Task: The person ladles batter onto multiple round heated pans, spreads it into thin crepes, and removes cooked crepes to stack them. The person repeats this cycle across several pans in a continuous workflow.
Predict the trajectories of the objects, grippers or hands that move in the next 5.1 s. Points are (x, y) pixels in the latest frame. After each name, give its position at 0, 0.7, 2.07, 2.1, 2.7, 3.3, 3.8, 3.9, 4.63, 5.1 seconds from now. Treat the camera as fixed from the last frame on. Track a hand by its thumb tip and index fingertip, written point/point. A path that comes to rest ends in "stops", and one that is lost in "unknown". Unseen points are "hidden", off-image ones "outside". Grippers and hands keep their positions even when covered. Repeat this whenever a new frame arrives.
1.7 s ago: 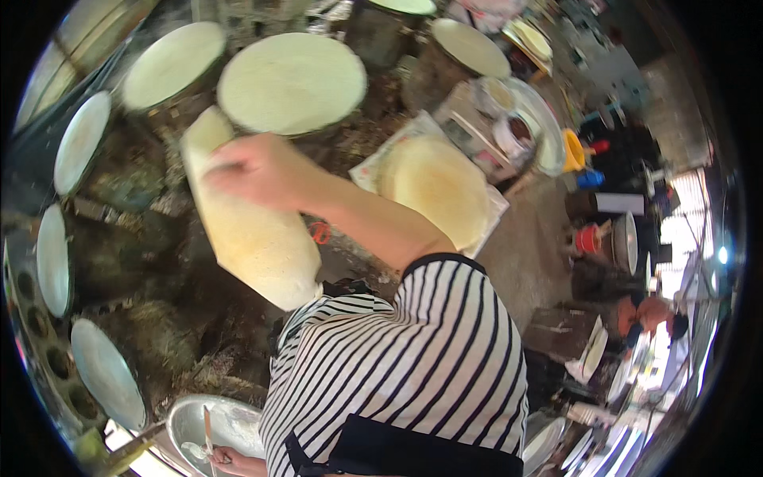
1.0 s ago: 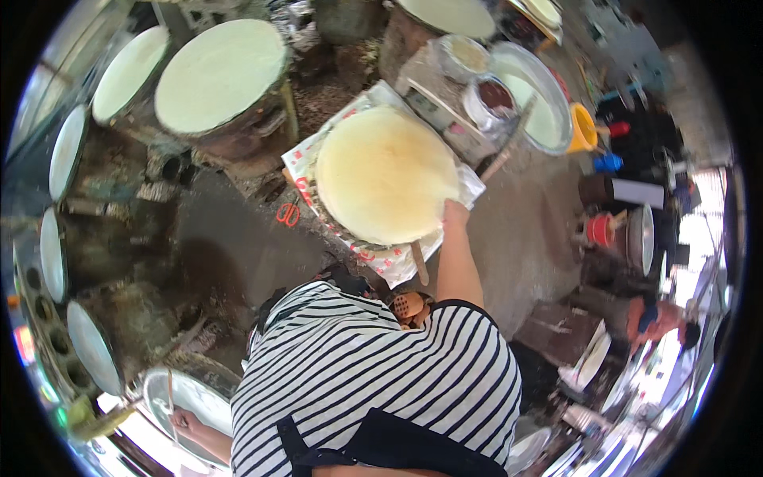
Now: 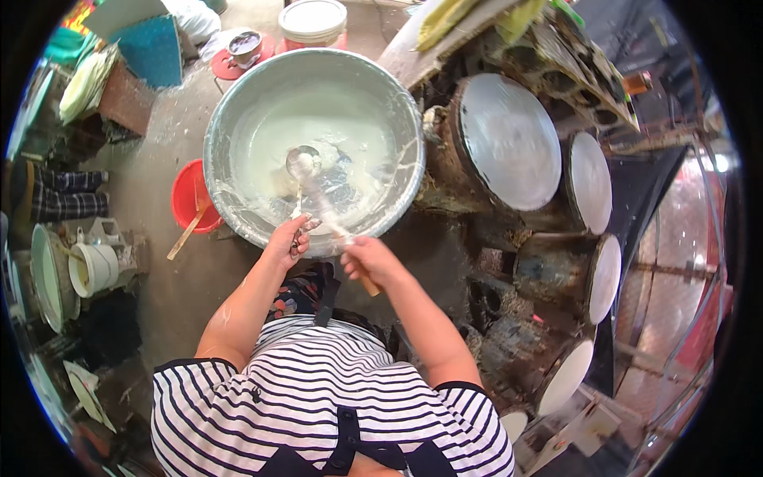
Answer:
metal ladle: (300, 181) (305, 163) (309, 169) (307, 166) (280, 170) (292, 184) (305, 139) (294, 106) (407, 179) (626, 247)
long spreader with wooden handle: (340, 236) (355, 175) (387, 164) (386, 164) (362, 178) (342, 192) (359, 158) (367, 122) (500, 170) (583, 307)
left hand: (303, 216)/(306, 224) (324, 202)/(318, 206) (306, 205)/(309, 217) (303, 202)/(306, 215) (286, 203)/(287, 213) (314, 214)/(313, 219) (312, 187)/(313, 194) (307, 176)/(310, 185) (370, 235)/(368, 255) (609, 248)/(606, 252)
right hand: (348, 246)/(345, 249) (381, 202)/(383, 203) (454, 202)/(446, 189) (449, 207)/(442, 195) (392, 204)/(387, 206) (374, 209)/(372, 206) (410, 187)/(407, 183) (432, 168)/(425, 156) (491, 248)/(491, 238) (561, 314)/(560, 312)

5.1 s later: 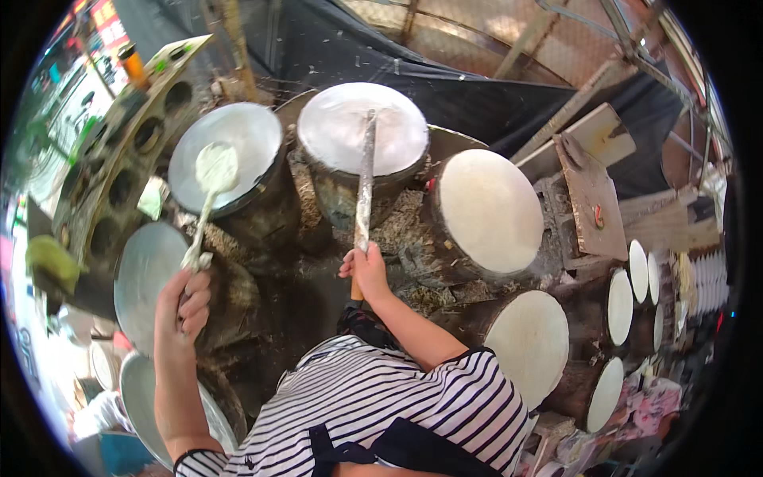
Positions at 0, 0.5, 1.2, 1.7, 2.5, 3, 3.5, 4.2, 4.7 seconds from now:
metal ladle: (209, 200) (406, 99) (399, 121) (391, 103) (351, 61) (328, 68) (308, 75) (298, 82) (287, 87)
long spreader with wooden handle: (365, 200) (425, 177) (405, 174) (403, 165) (404, 132) (391, 128) (378, 115) (351, 120) (350, 128)
left hand: (187, 271)/(190, 280) (391, 125)/(387, 133) (364, 150)/(369, 132) (351, 141)/(354, 122) (349, 113)/(347, 115) (328, 115)/(326, 121) (309, 122)/(307, 130) (305, 129)/(306, 136) (294, 135)/(296, 142)
right hand: (357, 248)/(355, 248) (417, 208)/(414, 209) (391, 200)/(394, 194) (391, 190)/(396, 183) (397, 169)/(400, 164) (383, 166)/(388, 158) (380, 151)/(382, 146) (375, 156)/(373, 149) (389, 153)/(382, 148)

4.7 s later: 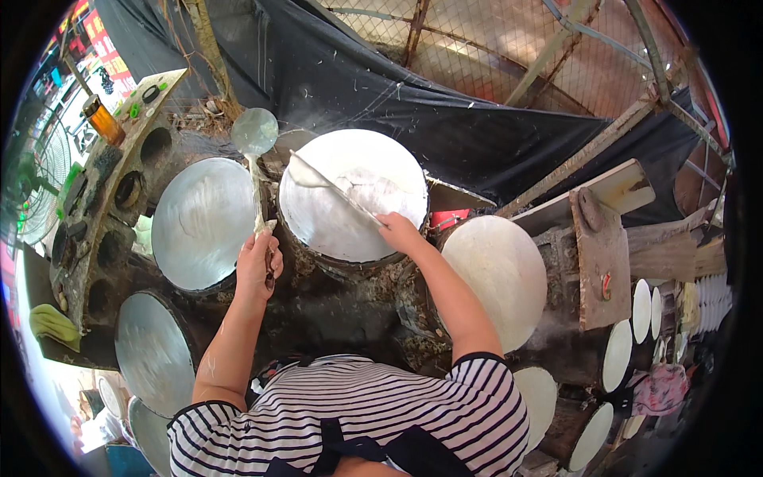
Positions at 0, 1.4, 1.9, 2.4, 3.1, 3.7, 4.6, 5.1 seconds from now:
metal ladle: (254, 167) (228, 202) (222, 209) (217, 220) (259, 232) (310, 224) (328, 195) (319, 176)
long spreader with wooden handle: (339, 191) (342, 200) (291, 223) (296, 253) (355, 270) (354, 276) (389, 233) (404, 216)
left hand: (267, 230)/(270, 237) (244, 267)/(250, 273) (229, 275)/(233, 281) (221, 284)/(224, 288) (257, 294)/(261, 297) (293, 286)/(302, 291) (309, 251)/(313, 262) (296, 230)/(303, 238)
right hand: (383, 222)/(375, 214) (406, 201)/(395, 195) (293, 247)/(286, 258) (294, 264)/(284, 275) (353, 286)/(337, 303) (357, 292)/(347, 311) (393, 278)/(393, 288) (406, 276)/(415, 254)

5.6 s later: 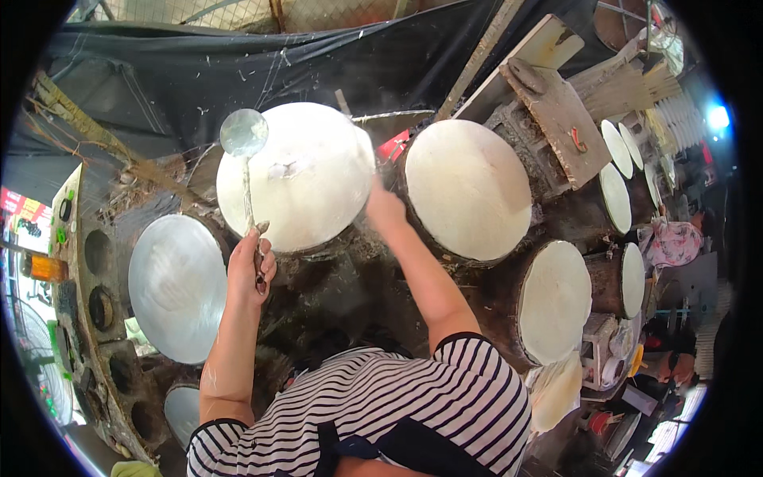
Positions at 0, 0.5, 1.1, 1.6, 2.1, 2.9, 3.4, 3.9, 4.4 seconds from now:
metal ladle: (246, 167) (261, 167) (257, 167) (250, 174) (230, 190) (249, 184) (236, 208) (158, 316) outside
long spreader with wooden handle: (360, 143) (358, 147) (344, 161) (342, 161) (305, 174) (302, 241) (319, 182) (339, 168) (226, 404)
left hand: (252, 232)/(264, 230) (269, 225)/(278, 224) (269, 224)/(273, 230) (267, 228)/(273, 233) (258, 241)/(262, 251) (263, 247)/(255, 238) (218, 253)/(223, 266) (183, 394)/(198, 407) outside
right hand: (372, 193)/(373, 172) (374, 206)/(375, 181) (359, 222)/(364, 199) (360, 222)/(359, 198) (354, 203)/(342, 186) (303, 278)/(304, 258) (348, 240)/(345, 222) (366, 211)/(361, 197) (270, 413)/(267, 401)

